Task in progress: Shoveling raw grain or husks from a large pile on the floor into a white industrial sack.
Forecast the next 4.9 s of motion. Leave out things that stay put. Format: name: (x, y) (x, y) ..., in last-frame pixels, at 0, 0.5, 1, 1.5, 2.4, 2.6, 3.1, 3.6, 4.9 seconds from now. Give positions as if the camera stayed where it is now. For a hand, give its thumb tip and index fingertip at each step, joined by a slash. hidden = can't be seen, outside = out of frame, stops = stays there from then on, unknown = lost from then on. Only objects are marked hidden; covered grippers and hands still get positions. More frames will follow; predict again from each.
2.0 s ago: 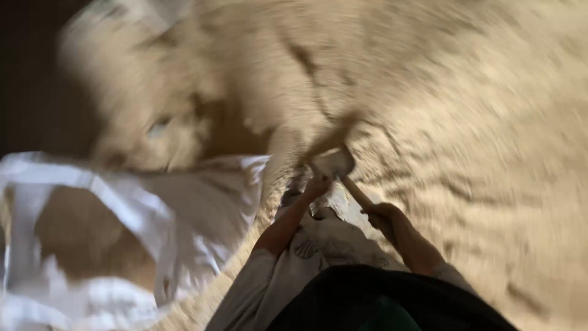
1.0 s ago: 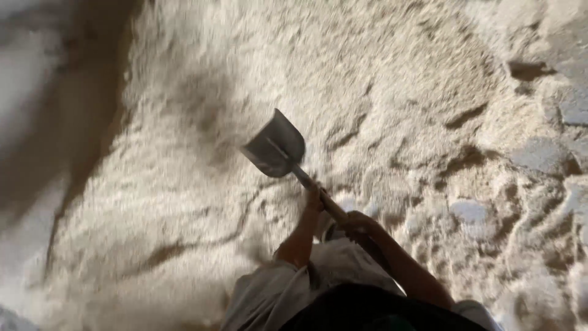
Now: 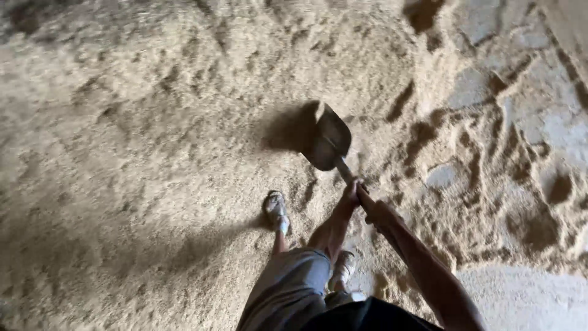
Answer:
metal shovel with wooden handle: (347, 177) (275, 172) (215, 176) (209, 201) outside outside outside outside (340, 268)
left hand: (363, 173)/(364, 180) (290, 167)/(296, 171) (239, 168)/(244, 169) (224, 176)/(227, 174) outside outside outside outside (349, 256)/(354, 253)
right hand: (368, 231)/(376, 233) (317, 197)/(321, 191) (276, 196)/(279, 188) (286, 205)/(284, 193) outside outside outside outside (393, 284)/(392, 272)

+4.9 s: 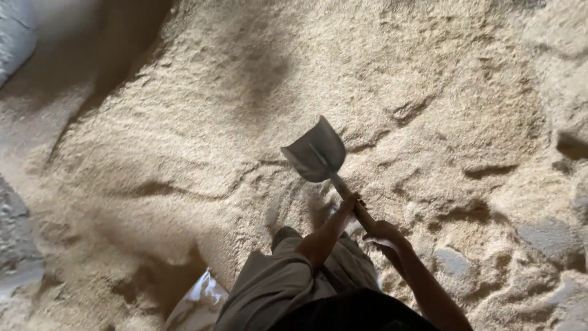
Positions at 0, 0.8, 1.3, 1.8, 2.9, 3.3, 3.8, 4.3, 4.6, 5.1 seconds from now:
metal shovel with wooden handle: (345, 190) (359, 122) (288, 90) (272, 91) (139, 284) outside outside (154, 300) (251, 220) (346, 181)
left hand: (361, 190)/(364, 195) (372, 127)/(372, 131) (305, 91)/(308, 94) (291, 91)/(293, 94) (141, 245)/(147, 247) outside outside (124, 287)/(133, 285) (267, 203)/(270, 205) (365, 180)/(366, 183)
right hand: (364, 242)/(371, 239) (362, 155)/(371, 158) (315, 107)/(322, 105) (311, 110)/(316, 105) (191, 267)/(193, 249) outside outside (172, 330)/(169, 302) (290, 247)/(296, 235) (368, 225)/(375, 222)

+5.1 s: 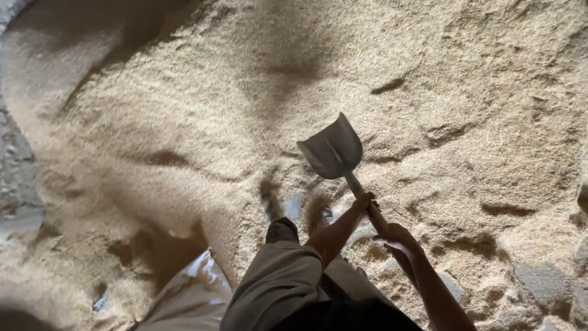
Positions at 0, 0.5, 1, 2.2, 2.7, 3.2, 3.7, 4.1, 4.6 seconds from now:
metal shovel with wooden handle: (358, 190) (343, 147) (243, 112) (173, 178) (140, 303) outside outside outside (201, 282)
left hand: (377, 192)/(376, 195) (358, 147)/(360, 150) (236, 102)/(242, 104) (183, 152)/(188, 153) (134, 284)/(140, 281) outside outside outside (215, 261)/(218, 258)
right hand: (373, 240)/(380, 237) (351, 179)/(362, 178) (252, 120)/(260, 115) (215, 196)/(220, 182) (178, 304)/(174, 277) outside outside outside outside/(247, 326)

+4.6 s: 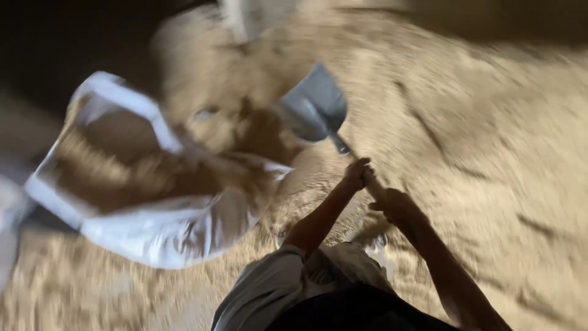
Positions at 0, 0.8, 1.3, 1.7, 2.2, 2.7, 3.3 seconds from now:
metal shovel with wooden handle: (353, 157) (483, 264) (555, 284) outside outside outside hidden
left hand: (370, 158)/(370, 160) (497, 288)/(486, 287) (575, 285)/(540, 260) outside outside (576, 185)/(571, 186) (427, 183)/(413, 165)
right hand: (370, 206)/(379, 205) (478, 299)/(480, 307) (567, 288)/(570, 294) outside outside (575, 198)/(575, 201) (433, 194)/(426, 170)

